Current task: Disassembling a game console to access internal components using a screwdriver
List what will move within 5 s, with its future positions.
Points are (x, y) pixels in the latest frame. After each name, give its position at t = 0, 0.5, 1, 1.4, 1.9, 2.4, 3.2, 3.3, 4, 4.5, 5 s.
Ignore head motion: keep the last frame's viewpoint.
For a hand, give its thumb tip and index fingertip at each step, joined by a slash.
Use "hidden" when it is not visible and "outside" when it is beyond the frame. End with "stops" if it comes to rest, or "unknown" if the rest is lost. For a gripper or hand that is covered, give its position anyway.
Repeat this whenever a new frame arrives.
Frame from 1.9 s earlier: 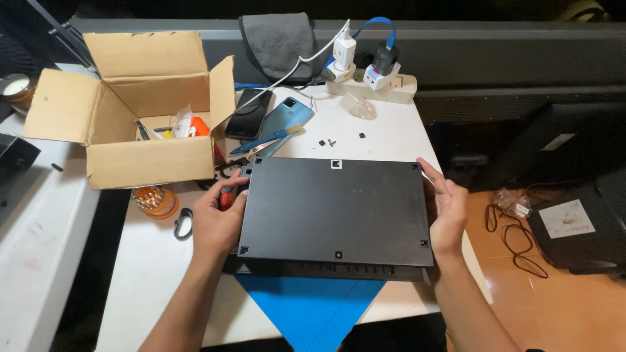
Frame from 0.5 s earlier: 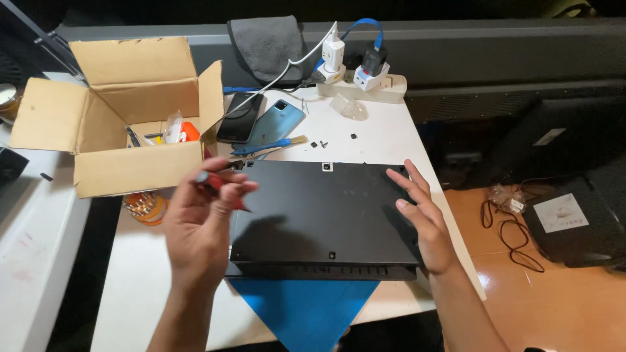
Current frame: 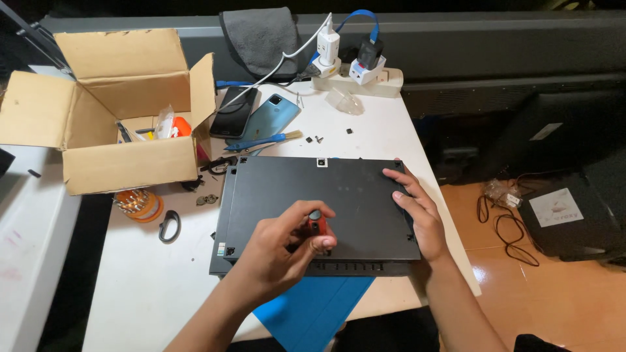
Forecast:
red-handled screwdriver: (317, 226) (323, 237) (332, 234) (329, 233) (329, 230) (325, 231) (327, 238) (337, 235) (333, 235) (316, 227) (310, 217)
left hand: (331, 240)/(331, 219) (338, 253)/(343, 224) (339, 250)/(331, 230) (337, 251)/(341, 204) (340, 250)/(312, 246) (334, 248)/(320, 235) (347, 258)/(327, 238) (336, 248)/(336, 238) (345, 255)/(336, 225) (342, 247)/(322, 242) (334, 236)/(325, 201)
right hand: (396, 194)/(385, 173) (400, 191)/(391, 178) (337, 239)/(318, 216) (333, 233)/(318, 218) (322, 256)/(331, 240) (321, 240)/(323, 230) (323, 246)/(326, 236) (346, 238)/(327, 220) (340, 236)/(332, 225) (348, 238)/(344, 237) (327, 251)/(334, 248)

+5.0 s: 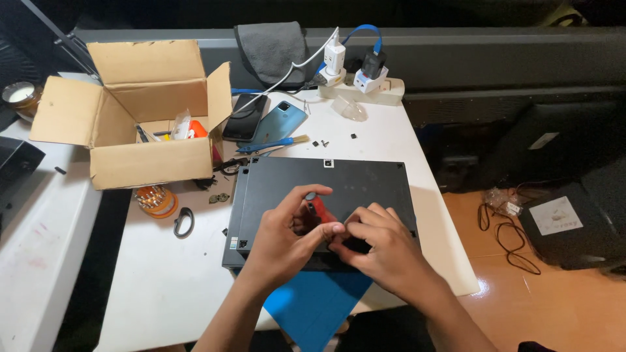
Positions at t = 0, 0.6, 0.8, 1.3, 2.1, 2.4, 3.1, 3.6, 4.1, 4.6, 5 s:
red-handled screwdriver: (319, 209) (328, 217) (328, 228) (335, 222) (334, 227) (338, 225) (331, 220) (319, 215) (308, 208) (294, 199) (258, 189)
left hand: (341, 227)/(333, 195) (339, 236)/(342, 188) (345, 247)/(349, 218) (345, 244)/(337, 229) (336, 242)/(330, 231) (341, 242)/(340, 227) (344, 244)/(330, 227) (332, 232)/(328, 217) (317, 211)/(325, 196) (309, 198)/(317, 190) (259, 195)/(257, 189)
right hand: (333, 244)/(340, 241) (348, 240)/(350, 240) (359, 225)/(361, 214) (326, 240)/(336, 213) (325, 240)/(324, 219) (336, 228)/(328, 206) (327, 235)/(333, 206) (336, 237)/(338, 223) (335, 249)/(340, 246) (330, 264)/(331, 247) (298, 241)/(297, 197)

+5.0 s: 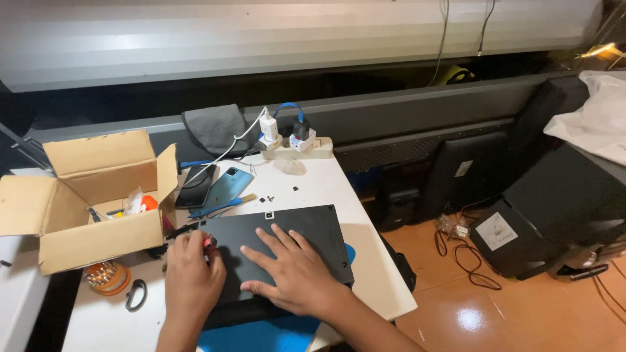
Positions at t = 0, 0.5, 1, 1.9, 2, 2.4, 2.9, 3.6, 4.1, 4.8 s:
red-handled screwdriver: (209, 248) (207, 250) (180, 260) (178, 255) (178, 255) (162, 220) (150, 194) (163, 232) (167, 253) (165, 198)
black console bottom cover: (269, 258) (269, 258) (272, 255) (275, 249) (277, 249) (271, 225) (265, 209) (278, 150) (270, 155) (276, 152)
left hand: (211, 253)/(209, 249) (210, 256)/(207, 257) (195, 256)/(190, 264) (194, 256)/(190, 260) (193, 255)/(192, 258) (182, 222)/(175, 226) (177, 195)/(168, 197) (173, 229)/(181, 224) (179, 244)/(193, 231) (182, 178)/(192, 175)
right hand: (245, 288)/(243, 248) (253, 268)/(255, 230) (326, 222)/(337, 204) (335, 225)/(339, 199) (338, 229)/(341, 202) (339, 206)/(339, 181) (327, 190)/(337, 166) (331, 136)/(341, 121) (319, 143)/(327, 126) (339, 144)/(350, 132)

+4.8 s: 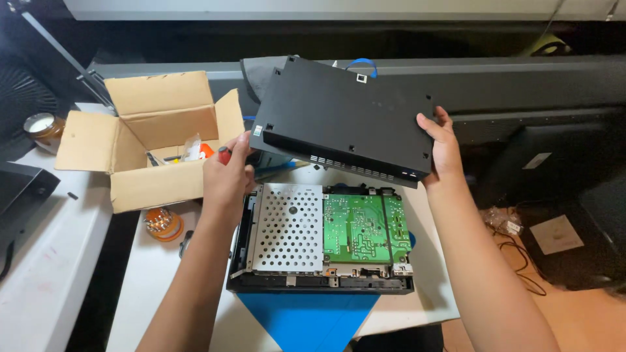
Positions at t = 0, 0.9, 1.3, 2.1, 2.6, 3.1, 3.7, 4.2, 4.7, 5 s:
red-handled screwdriver: (225, 155) (243, 149) (256, 161) (241, 196) (237, 228) (232, 231) (228, 234) (266, 160) (254, 149) (254, 151)
black console bottom cover: (346, 118) (336, 125) (336, 137) (329, 150) (329, 150) (329, 150) (329, 150) (331, 150) (336, 131) (340, 127)
left hand: (244, 137)/(253, 134) (259, 141)/(260, 149) (262, 163)/(263, 171) (243, 193)/(259, 172) (258, 217)/(252, 206) (254, 214)/(251, 209) (264, 215)/(241, 212) (279, 160)/(267, 151) (275, 143)/(269, 141) (283, 142)/(269, 132)
right hand: (419, 117)/(433, 105) (403, 137)/(408, 116) (391, 148)/(405, 123) (400, 180)/(408, 161) (361, 274)/(363, 197) (352, 266)/(357, 197) (386, 204)/(400, 185) (379, 170)/(383, 165) (394, 162)/(402, 145) (403, 155)/(408, 141)

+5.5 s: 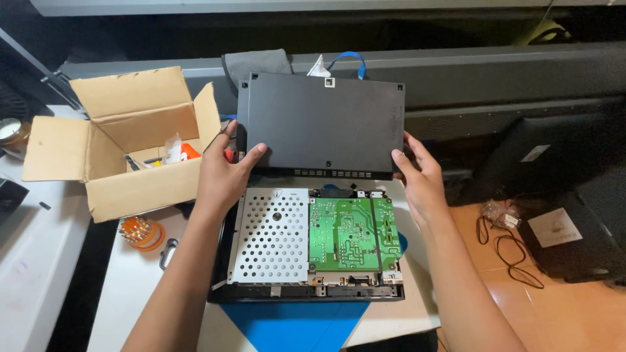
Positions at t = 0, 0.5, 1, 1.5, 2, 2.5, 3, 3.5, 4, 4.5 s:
red-handled screwdriver: (230, 154) (238, 145) (237, 146) (236, 148) (211, 152) (179, 159) (202, 231) (208, 251) stops
black console bottom cover: (325, 125) (324, 134) (315, 141) (326, 134) (322, 140) (320, 119) (312, 233) (313, 243) stops
console chassis with circuit board: (308, 242) (308, 242) (308, 242) (308, 242) (308, 242) (308, 242) (308, 242) (308, 242) (308, 242) (309, 300)
left hand: (265, 145)/(235, 119) (264, 152)/(241, 126) (254, 151)/(245, 117) (268, 148)/(253, 121) (260, 157)/(249, 129) (229, 151)/(204, 153) (229, 218)/(227, 203) (231, 233)/(229, 223) (245, 244)/(214, 225) (240, 239)/(223, 241)
right hand: (392, 153)/(403, 132) (385, 151)/(393, 131) (394, 151)/(390, 130) (418, 143)/(409, 137) (367, 167)/(367, 157) (425, 145)/(436, 138) (398, 239)/(408, 273) (392, 252)/(409, 281) (378, 243)/(380, 249) (383, 249)/(385, 263)

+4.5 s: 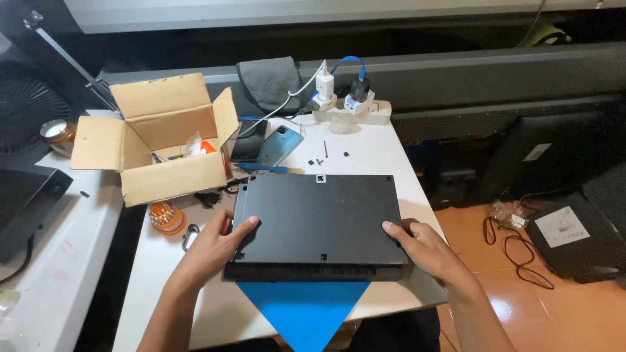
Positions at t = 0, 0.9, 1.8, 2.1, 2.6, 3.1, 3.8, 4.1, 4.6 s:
red-handled screwdriver: (227, 226) hidden hidden hidden (215, 222) (228, 196) (223, 196) (220, 182) (219, 159)
black console bottom cover: (319, 222) (332, 246) (321, 289) (320, 289) hidden hidden hidden hidden hidden
console chassis with circuit board: (315, 277) (327, 226) (321, 281) (319, 282) (322, 288) (319, 253) stops
black top cover with PS2 logo: hidden (313, 203) (315, 225) (316, 227) (318, 232) (322, 218) (321, 201) (321, 186) (332, 182)
left hand: (253, 217)/(238, 222) (251, 259)/(216, 197) (243, 275)/(241, 229) (242, 273)/(240, 230) (230, 217)/(228, 198) (243, 191)/(240, 175) (225, 176)/(228, 159) (229, 165)/(224, 147) (242, 158)/(229, 143)
right hand: (381, 225)/(384, 241) (404, 236)/(419, 180) (397, 260)/(394, 219) (395, 266)/(392, 222) (409, 188)/(394, 175) (395, 183)/(388, 164) (405, 172)/(397, 164) (416, 163)/(399, 160) (415, 158)/(417, 142)

